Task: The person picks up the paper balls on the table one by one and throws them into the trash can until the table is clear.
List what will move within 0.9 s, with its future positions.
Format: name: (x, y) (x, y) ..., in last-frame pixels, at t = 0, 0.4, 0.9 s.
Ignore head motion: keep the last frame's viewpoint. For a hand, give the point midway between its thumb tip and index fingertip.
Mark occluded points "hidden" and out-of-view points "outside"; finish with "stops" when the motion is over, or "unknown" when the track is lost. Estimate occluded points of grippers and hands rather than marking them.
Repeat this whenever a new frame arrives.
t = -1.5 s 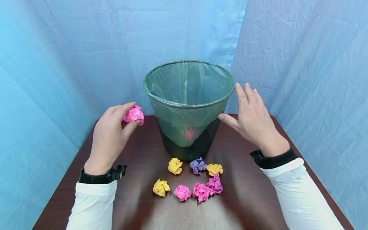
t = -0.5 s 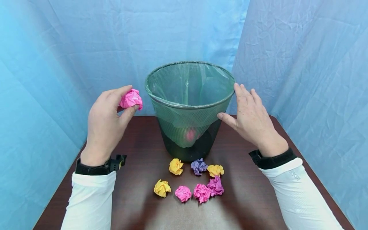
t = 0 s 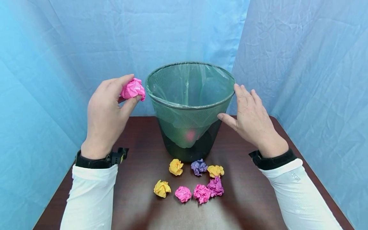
pink crumpled paper ball: (133, 89) (137, 82) (146, 73)
left hand: (139, 88) (142, 80) (151, 70)

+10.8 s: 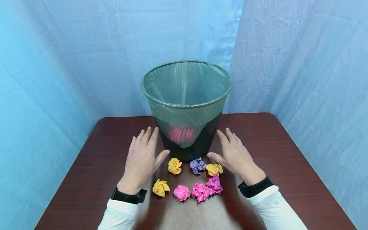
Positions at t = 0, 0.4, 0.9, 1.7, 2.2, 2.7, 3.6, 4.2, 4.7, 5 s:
yellow crumpled paper ball: (214, 169) (214, 169) (214, 169) (214, 169) (212, 168) (212, 167) (213, 163) (217, 153) (221, 144) (222, 140)
left hand: (164, 139) (165, 142) (166, 146) (166, 150) unknown
right hand: (215, 143) (212, 148) (210, 155) (209, 163) (209, 166) (210, 167) (212, 164) (215, 154) (219, 145) (220, 141)

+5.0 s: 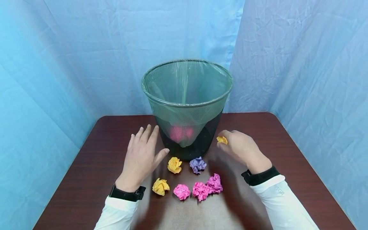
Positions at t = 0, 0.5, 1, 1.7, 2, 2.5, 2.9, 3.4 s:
yellow crumpled paper ball: (223, 140) (224, 134) (227, 129) (230, 122) (231, 119) (232, 115) (234, 112) (237, 107)
left hand: (164, 138) (163, 135) (162, 132) (162, 128) (161, 126) (157, 119) unknown
right hand: (221, 141) (223, 135) (224, 129) (227, 123) (227, 120) (229, 116) (231, 113) (233, 108)

